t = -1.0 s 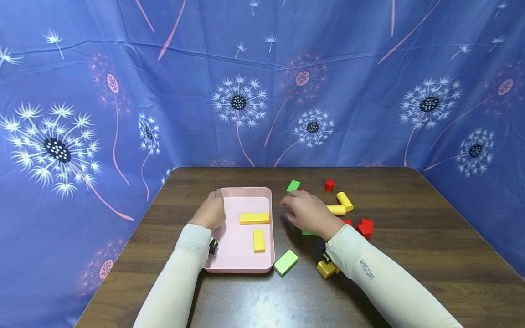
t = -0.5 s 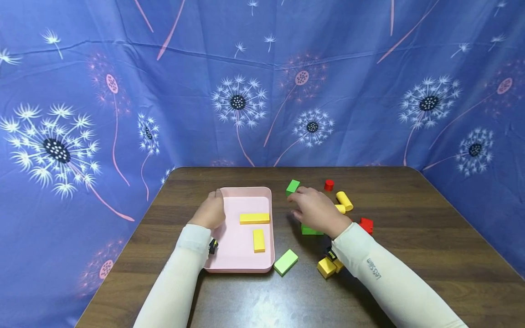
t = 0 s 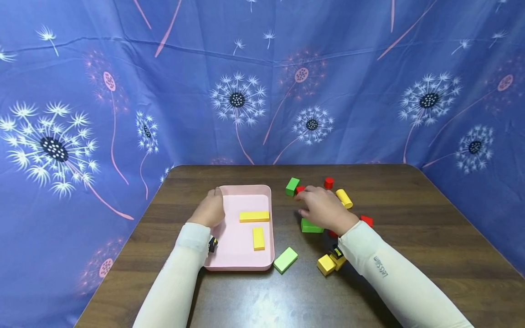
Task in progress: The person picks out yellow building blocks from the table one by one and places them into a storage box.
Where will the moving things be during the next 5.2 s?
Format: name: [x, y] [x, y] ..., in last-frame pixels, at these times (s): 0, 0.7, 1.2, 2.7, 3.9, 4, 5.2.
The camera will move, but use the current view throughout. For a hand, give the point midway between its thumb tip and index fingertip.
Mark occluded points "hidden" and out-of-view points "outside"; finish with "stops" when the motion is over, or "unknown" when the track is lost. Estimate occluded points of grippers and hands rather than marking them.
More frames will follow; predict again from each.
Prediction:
right hand: [303, 208] [315, 209] [321, 210] [329, 209] stops

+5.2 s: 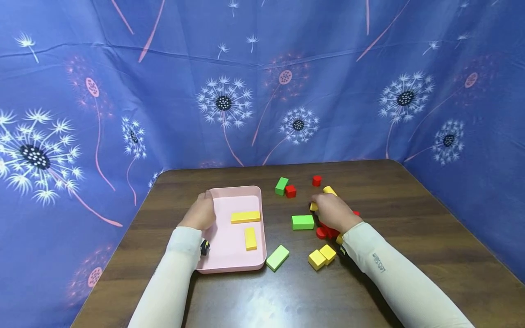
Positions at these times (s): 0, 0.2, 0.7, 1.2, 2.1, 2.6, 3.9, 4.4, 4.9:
yellow cylinder block: [315, 207] [315, 206] [310, 203] [306, 201] [289, 197] [278, 203] [265, 208] [257, 211] [249, 216]
right hand: [319, 209] [319, 209] [315, 206] [312, 204] [294, 199] [282, 204] [267, 211] [261, 214] [252, 218]

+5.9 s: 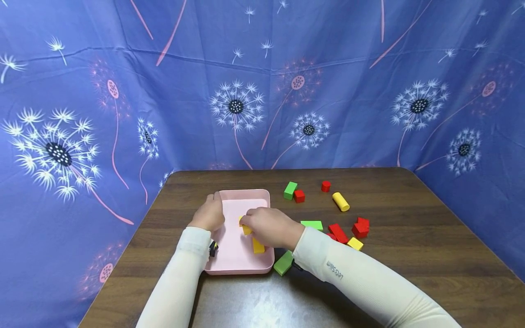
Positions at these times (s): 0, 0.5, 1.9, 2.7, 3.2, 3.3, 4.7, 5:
yellow cylinder block: [248, 230] [246, 231] [246, 234] [243, 238] [239, 240] [239, 240] [242, 240] [245, 237]
right hand: [252, 232] [252, 234] [255, 236] [252, 240] [245, 241] [244, 241] [250, 238] [253, 231]

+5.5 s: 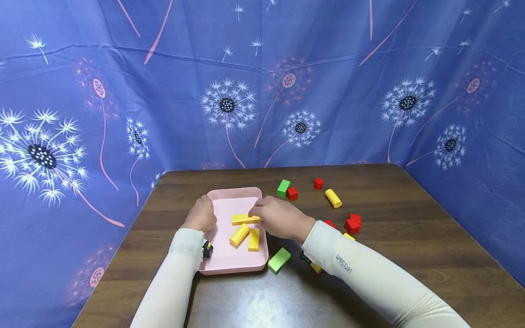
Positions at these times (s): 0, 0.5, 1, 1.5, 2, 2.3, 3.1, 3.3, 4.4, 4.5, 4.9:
right hand: [258, 224] [277, 216] [293, 213] [307, 211] [322, 211] [330, 209] [341, 207] stops

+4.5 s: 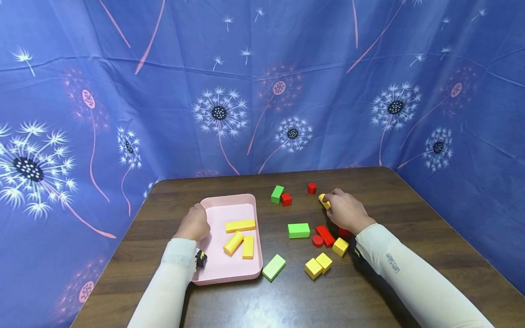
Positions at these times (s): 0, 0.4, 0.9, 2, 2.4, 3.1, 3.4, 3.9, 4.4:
yellow cylinder block: [325, 201] [325, 201] [323, 201] [323, 202] [324, 205] [320, 204] [314, 203] [306, 205] [295, 208]
right hand: [332, 209] [331, 209] [331, 210] [330, 212] [333, 212] [328, 206] [322, 205] [314, 206] [304, 210]

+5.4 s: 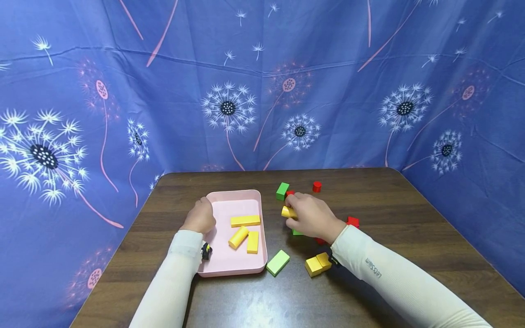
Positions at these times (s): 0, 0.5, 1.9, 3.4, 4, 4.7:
yellow cylinder block: [290, 212] [281, 215] [254, 229] [248, 243] [247, 246] [247, 251]
right hand: [295, 215] [286, 219] [259, 232] [253, 249] [253, 251] [251, 256]

